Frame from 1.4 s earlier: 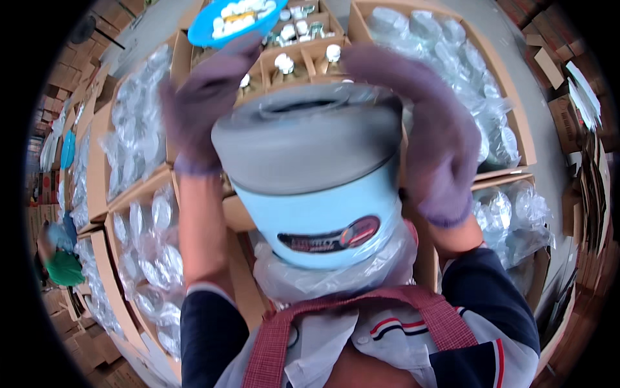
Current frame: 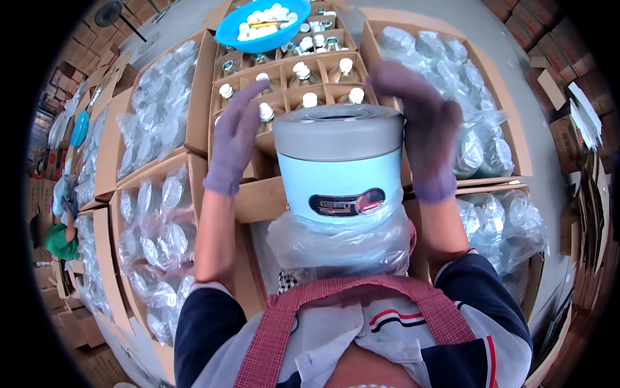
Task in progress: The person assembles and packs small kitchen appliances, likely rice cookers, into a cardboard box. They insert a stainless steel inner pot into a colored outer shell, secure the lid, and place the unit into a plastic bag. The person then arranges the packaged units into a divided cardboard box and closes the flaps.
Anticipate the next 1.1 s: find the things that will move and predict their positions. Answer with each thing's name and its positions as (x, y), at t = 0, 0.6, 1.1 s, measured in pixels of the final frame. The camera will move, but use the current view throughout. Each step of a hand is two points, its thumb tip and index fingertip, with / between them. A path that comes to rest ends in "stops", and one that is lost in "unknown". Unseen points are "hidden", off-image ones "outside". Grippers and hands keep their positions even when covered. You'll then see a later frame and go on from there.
light blue cooker with gray lid, partly wrapped in clear plastic: (339, 179) (344, 185) (393, 283)
left hand: (274, 118)/(285, 98) (295, 110)/(314, 93) (473, 326)/(466, 299)
right hand: (433, 94)/(359, 91) (412, 64)/(353, 100) (461, 239)/(454, 199)

